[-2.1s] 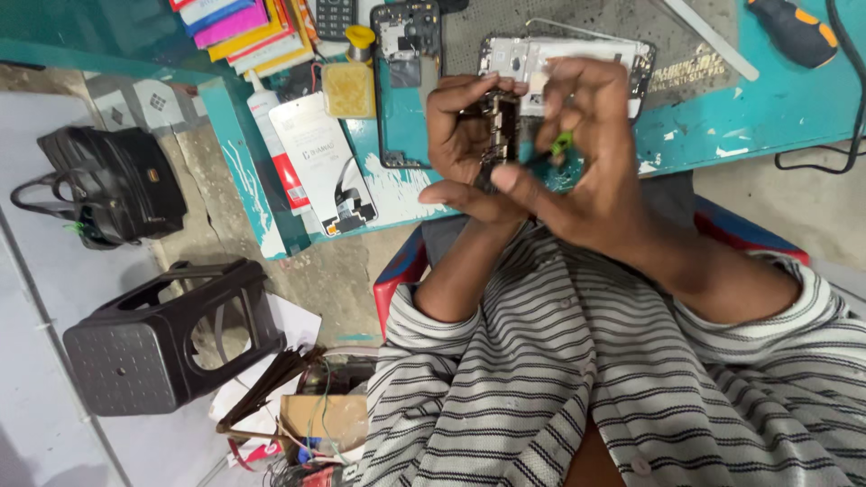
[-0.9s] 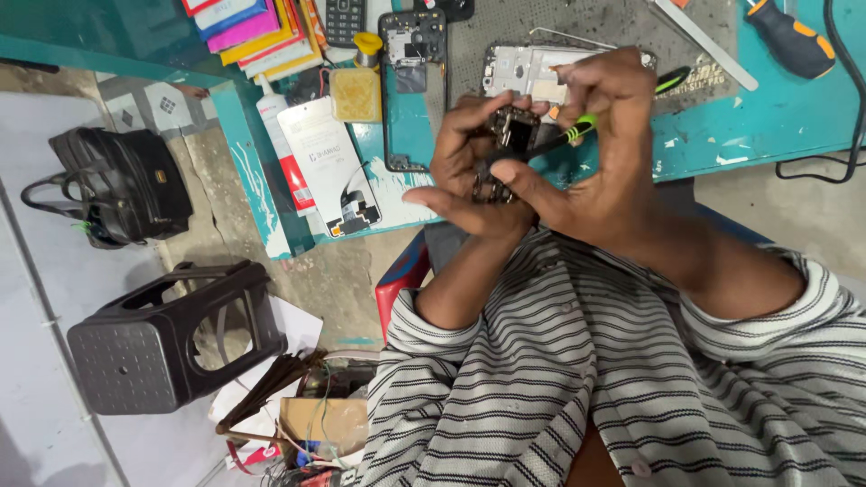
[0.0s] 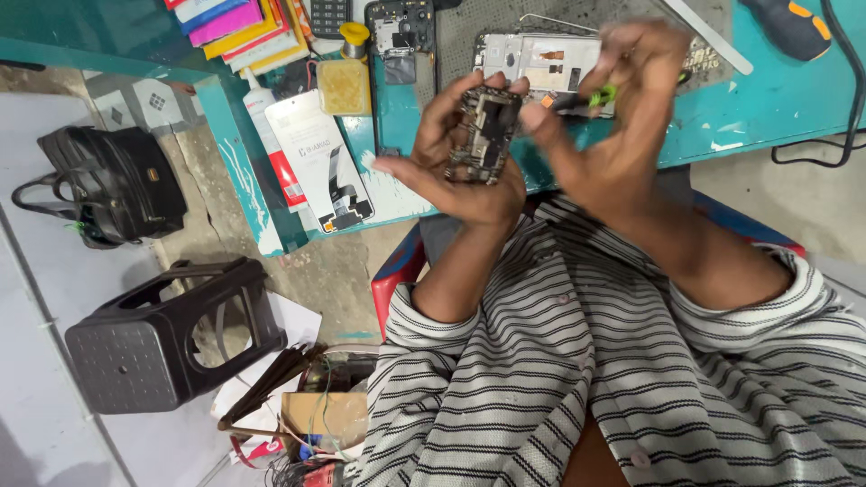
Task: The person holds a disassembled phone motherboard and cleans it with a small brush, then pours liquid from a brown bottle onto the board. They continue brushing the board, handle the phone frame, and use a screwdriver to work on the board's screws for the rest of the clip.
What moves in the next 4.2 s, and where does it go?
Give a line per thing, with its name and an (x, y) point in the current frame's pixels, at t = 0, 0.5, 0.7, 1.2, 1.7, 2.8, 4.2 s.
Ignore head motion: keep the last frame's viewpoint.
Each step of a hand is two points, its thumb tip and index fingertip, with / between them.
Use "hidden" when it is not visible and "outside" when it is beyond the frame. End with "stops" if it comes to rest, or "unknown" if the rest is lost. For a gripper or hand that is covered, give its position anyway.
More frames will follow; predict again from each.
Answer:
phone motherboard: (483, 135) (482, 133) (494, 131) (499, 128) (485, 132) stops
black and green toothbrush: (606, 96) (611, 103) (619, 77) (603, 62) (564, 114) (576, 126) (591, 131)
left hand: (374, 169)/(467, 85) (363, 148)/(477, 77) (372, 140)/(502, 81) (372, 143)/(504, 77) (384, 216)/(475, 80) (384, 210)/(488, 96) (373, 143)/(487, 79)
right hand: (521, 121)/(604, 47) (531, 142)/(605, 71) (533, 157)/(619, 33) (523, 174)/(578, 37) (495, 178)/(555, 51) (505, 170)/(589, 67) (515, 174)/(603, 106)

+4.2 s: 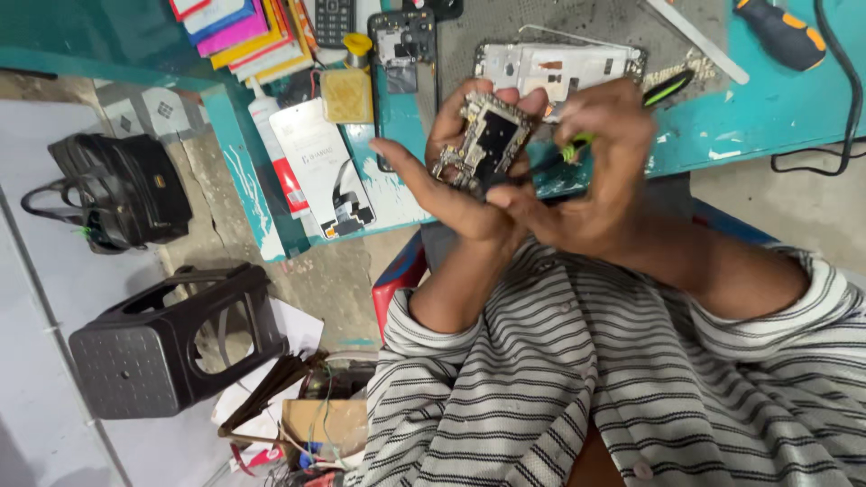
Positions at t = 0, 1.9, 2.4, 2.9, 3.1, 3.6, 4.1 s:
phone motherboard: (483, 143) (475, 126) (485, 132) (484, 121) (498, 117) (509, 122) (520, 128)
black and green toothbrush: (585, 139) hidden hidden hidden hidden (675, 163) (680, 153)
clear plastic bottle with white cap: hidden hidden hidden (809, 22) (743, 117) (599, 206) (596, 202)
left hand: (373, 151)/(484, 89) (361, 132)/(476, 74) (373, 126)/(487, 74) (375, 116)/(492, 70) (375, 120)/(504, 67) (380, 174)/(514, 80) (403, 204)/(527, 83)

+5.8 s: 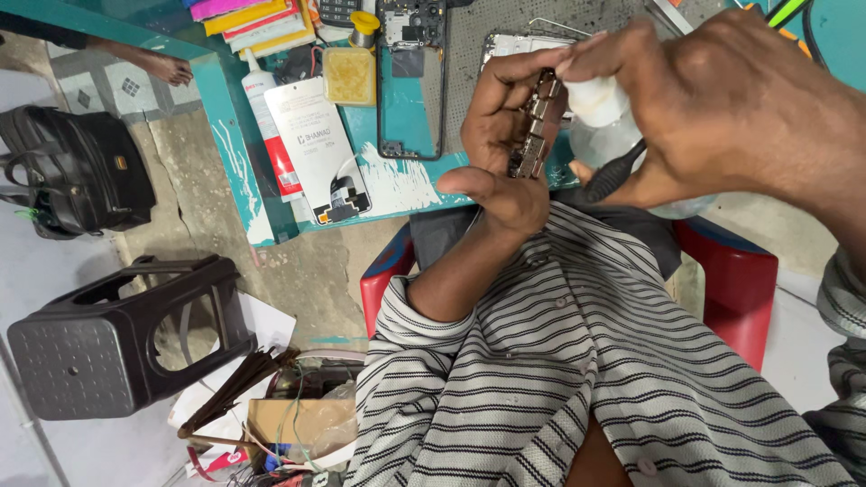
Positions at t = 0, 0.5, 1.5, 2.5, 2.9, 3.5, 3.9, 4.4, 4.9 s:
phone motherboard: (537, 126) (507, 107) (484, 121) (500, 132) (505, 130) (507, 129) (493, 118) (506, 128) (512, 124)
black and green toothbrush: (697, 92) (713, 101) hidden (613, 120) (584, 141) (605, 123) (614, 125) (601, 127) (569, 156)
clear plastic bottle with white cap: (616, 142) (634, 145) hidden hidden hidden hidden hidden hidden hidden
left hand: (435, 193)/(552, 77) (371, 116)/(521, 56) (374, 111)/(503, 53) (386, 139)/(522, 71) (394, 141)/(525, 73) (397, 128)/(521, 65) (372, 118)/(507, 65) (387, 117)/(529, 71) (386, 159)/(536, 88)
right hand: (600, 185)/(606, 58) (616, 191)/(626, 62) (732, 33)/outside (566, 116)/(558, 102) (538, 129)/(543, 119) (563, 111)/(562, 97) (574, 113)/(574, 104) (549, 124)/(545, 107) (528, 152)/(525, 132)

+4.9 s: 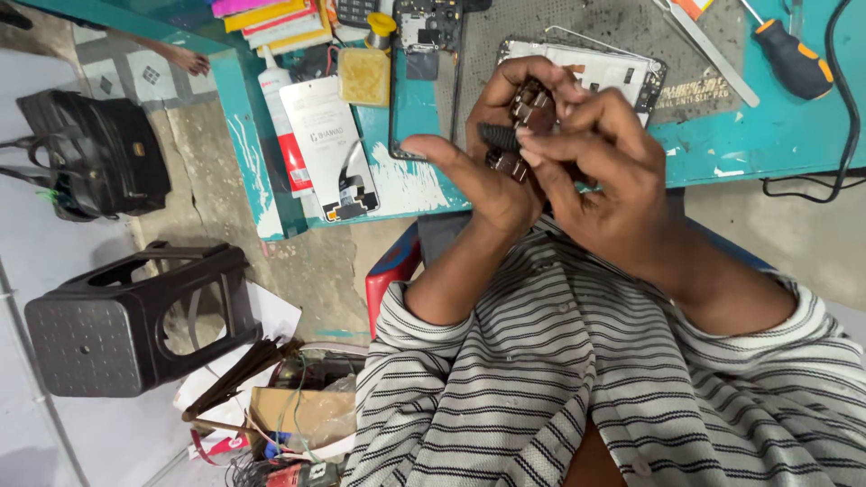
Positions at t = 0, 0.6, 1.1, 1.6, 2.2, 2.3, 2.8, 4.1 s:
phone motherboard: (524, 130) (511, 129) (513, 136) (497, 134) (495, 135) (486, 132) (491, 149) (510, 170)
black and green toothbrush: (579, 165) (571, 197) (583, 177) (575, 205) (571, 208) (573, 216) (592, 191) (628, 171)
left hand: (396, 159)/(549, 95) (373, 142)/(523, 100) (368, 163)/(524, 104) (352, 144)/(505, 100) (351, 164)/(485, 104) (350, 168)/(481, 100) (361, 123)/(495, 119) (393, 141)/(547, 129)
right hand: (538, 159)/(536, 139) (532, 180)/(529, 162) (534, 176)/(533, 160) (533, 184)/(531, 171) (538, 193)/(532, 179) (534, 205)/(528, 189) (554, 165)/(546, 160) (589, 168)/(589, 153)

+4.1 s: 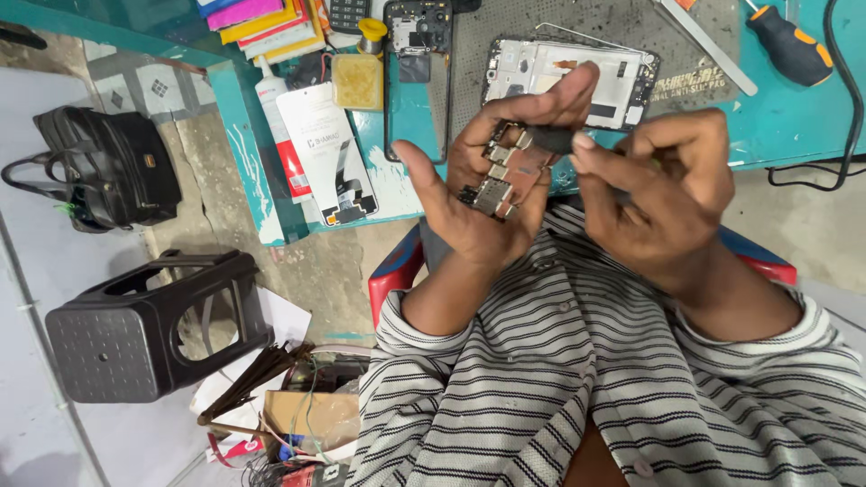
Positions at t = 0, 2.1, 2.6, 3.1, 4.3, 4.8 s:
phone motherboard: (506, 169) (489, 120) (537, 151) (535, 154) (516, 161) (494, 166)
black and green toothbrush: (625, 165) outside stops
left hand: (390, 144)/(541, 126) (489, 142)/(474, 108) (543, 164)/(515, 142) (542, 167)/(514, 145) (515, 169)/(492, 154) (498, 168)/(493, 122)

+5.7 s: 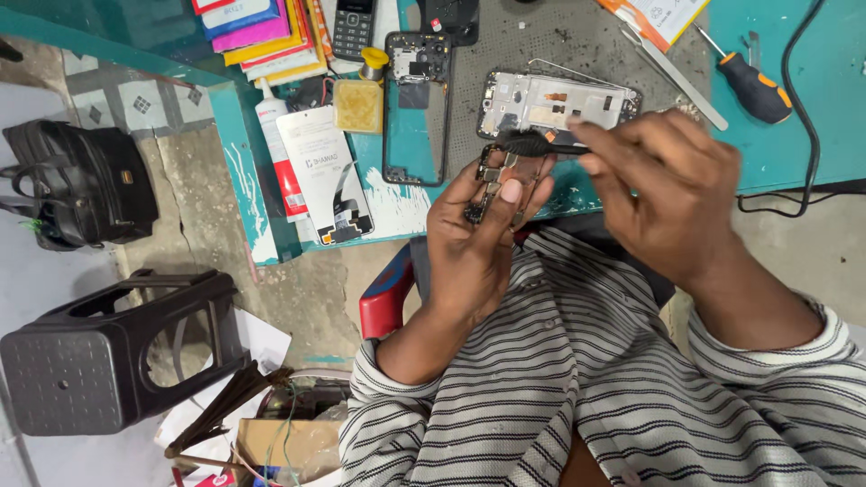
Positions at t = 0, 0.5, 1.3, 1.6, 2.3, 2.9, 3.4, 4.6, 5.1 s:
phone motherboard: (505, 183) (497, 183) (494, 187) (500, 184) (518, 175) (494, 152) (512, 153) (528, 189) (513, 183)
black and green toothbrush: (609, 157) (635, 167) (655, 154) (648, 178) (626, 159) (692, 134) (695, 139) outside hidden
left hand: (512, 183)/(513, 145) (504, 185)/(506, 153) (501, 187)/(506, 149) (508, 189)/(513, 148) (532, 178)/(540, 149) (501, 155)/(502, 110) (521, 164)/(493, 137) (532, 214)/(532, 220) (519, 214)/(509, 220)
right hand: (588, 154)/(583, 123) (604, 162)/(603, 140) (633, 153)/(632, 134) (626, 173)/(620, 150) (597, 160)/(594, 132) (664, 124)/(665, 99) (669, 123)/(673, 99) (777, 9)/outside (688, 45)/(704, 15)

